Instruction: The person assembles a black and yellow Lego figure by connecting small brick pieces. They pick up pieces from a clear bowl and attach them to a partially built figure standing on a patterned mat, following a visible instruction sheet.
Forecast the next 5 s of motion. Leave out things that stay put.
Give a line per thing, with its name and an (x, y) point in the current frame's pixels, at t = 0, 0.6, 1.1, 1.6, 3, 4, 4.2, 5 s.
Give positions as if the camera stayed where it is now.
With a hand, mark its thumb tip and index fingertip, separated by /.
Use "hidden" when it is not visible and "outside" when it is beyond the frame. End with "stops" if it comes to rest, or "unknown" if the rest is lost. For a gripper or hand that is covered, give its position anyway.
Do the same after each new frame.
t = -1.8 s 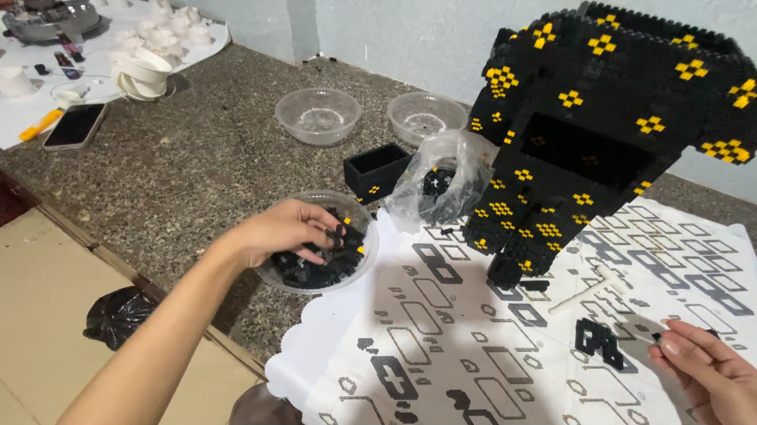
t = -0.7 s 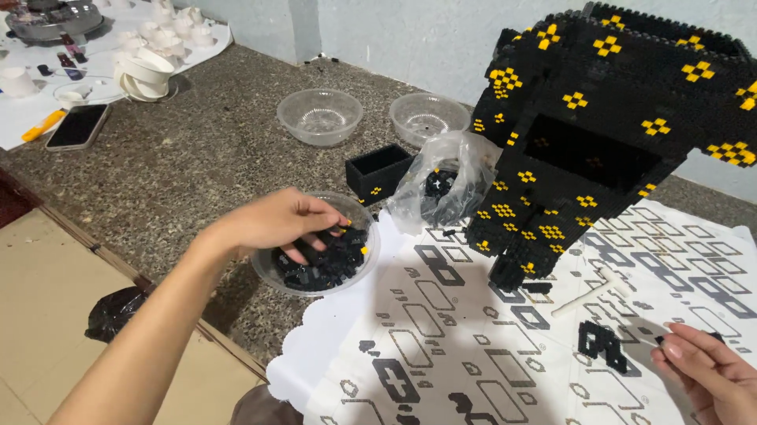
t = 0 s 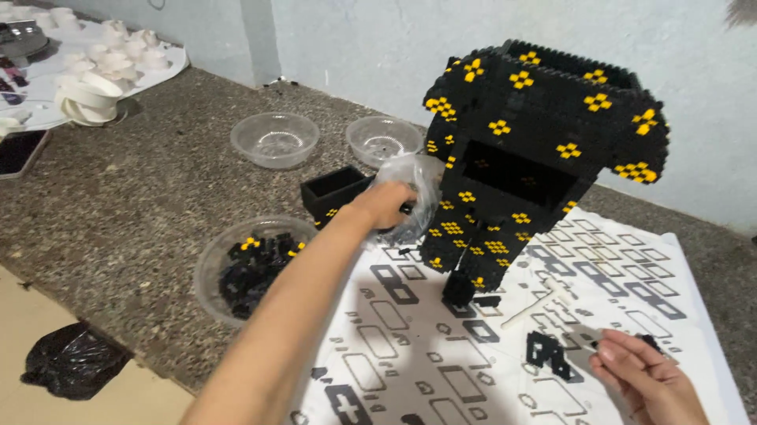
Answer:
left hand: (405, 220)/(416, 207) (423, 210)/(410, 194) (413, 186)/(412, 186) (403, 186)/(407, 193) (400, 213)/(407, 215) (378, 220)/(382, 224) (380, 215)/(380, 212) (553, 335)/(555, 336)
right hand: (606, 353)/(604, 335) (601, 350)/(598, 333) (606, 348)/(601, 331) (605, 350)/(598, 331) (606, 355)/(597, 333) (607, 354)/(595, 332) (599, 355)/(588, 332) (590, 352)/(581, 339)

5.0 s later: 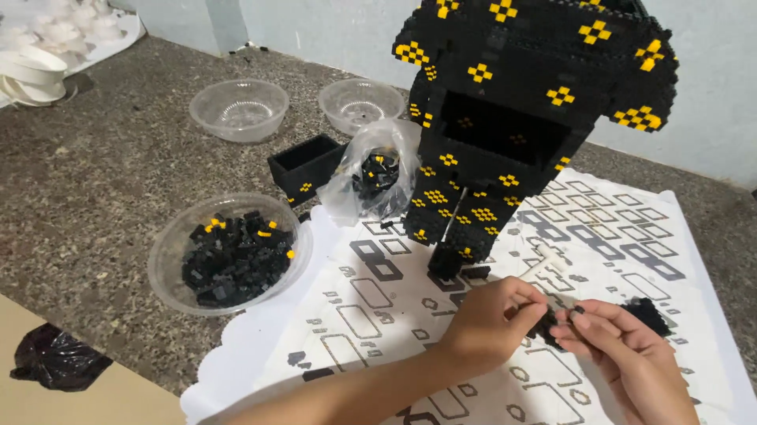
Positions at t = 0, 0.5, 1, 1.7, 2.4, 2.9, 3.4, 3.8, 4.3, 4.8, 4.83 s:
small black brick piece: (577, 311) (562, 311) (564, 319) (564, 321) (562, 324) (560, 325) (559, 327) (556, 328) (549, 311) (571, 309) (570, 309)
tiny black brick: (548, 305) (556, 311) (560, 321) (561, 324) (559, 326) (558, 327) (556, 329) (553, 330) hidden hidden hidden
left hand: (541, 306)/(543, 306) (551, 309)/(558, 304) (552, 316)/(557, 311) (553, 317)/(562, 312) (551, 319)/(557, 315) (549, 319)/(557, 316) (549, 321)/(555, 317) (543, 322)/(550, 321) (502, 300)/(511, 289) (474, 217)/(416, 173) (468, 217)/(417, 171)
right hand: (581, 321)/(572, 307) (568, 329)/(563, 304) (570, 335)/(565, 310) (572, 336)/(567, 314) (568, 341)/(564, 317) (565, 342)/(563, 319) (566, 344)/(561, 321) (560, 344)/(556, 323) (560, 325)/(553, 306) (576, 319)/(569, 303) (575, 321)/(569, 304)

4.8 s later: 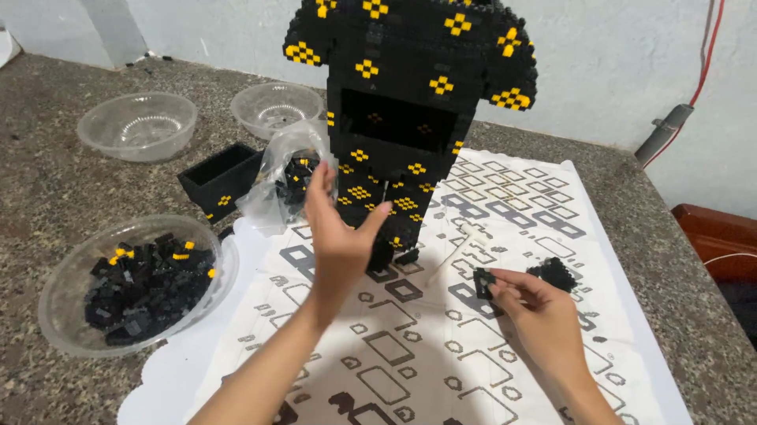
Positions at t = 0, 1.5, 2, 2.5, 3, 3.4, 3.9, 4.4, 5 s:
small white plastic hammer: (458, 251) hidden (453, 267) (458, 267) (468, 278) (466, 277) (468, 285) (467, 288) (470, 282)
small black brick piece: (490, 279) (464, 298) (462, 297) (460, 293) (469, 299) (471, 300) stops
left hand: (385, 209)/(331, 170) (438, 289)/(431, 272) (437, 269)/(422, 289) (441, 271)/(445, 277) (459, 283)/(463, 281) (454, 280)/(460, 283) (458, 286)/(461, 284) (453, 293)/(452, 289) (460, 284)/(460, 282)
right hand: (495, 289)/(489, 275) (463, 313)/(455, 296) (477, 307)/(458, 293) (465, 304)/(471, 289) (482, 303)/(481, 278) (485, 306)/(482, 281) stops

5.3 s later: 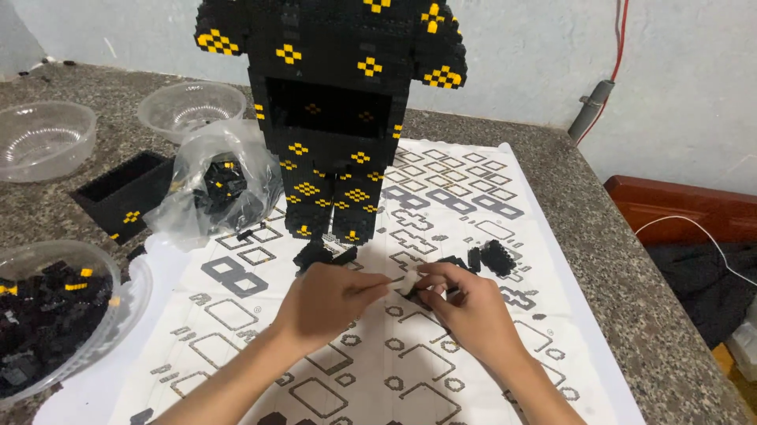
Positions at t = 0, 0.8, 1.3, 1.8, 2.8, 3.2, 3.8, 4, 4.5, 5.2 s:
left hand: (385, 289)/(389, 285) (387, 284)/(396, 278) (384, 288)/(389, 282) (391, 285)/(403, 276) (392, 287)/(401, 279) (382, 289)/(375, 312) (399, 292)/(404, 273) (397, 299)/(402, 281) stops
right hand: (426, 293)/(416, 274) (430, 295)/(416, 276) (429, 292)/(416, 274) (426, 298)/(413, 277) (421, 295)/(415, 279) (424, 296)/(416, 273) (422, 296)/(425, 266) (434, 297)/(434, 266) (441, 301)/(442, 265) (428, 310)/(424, 274)

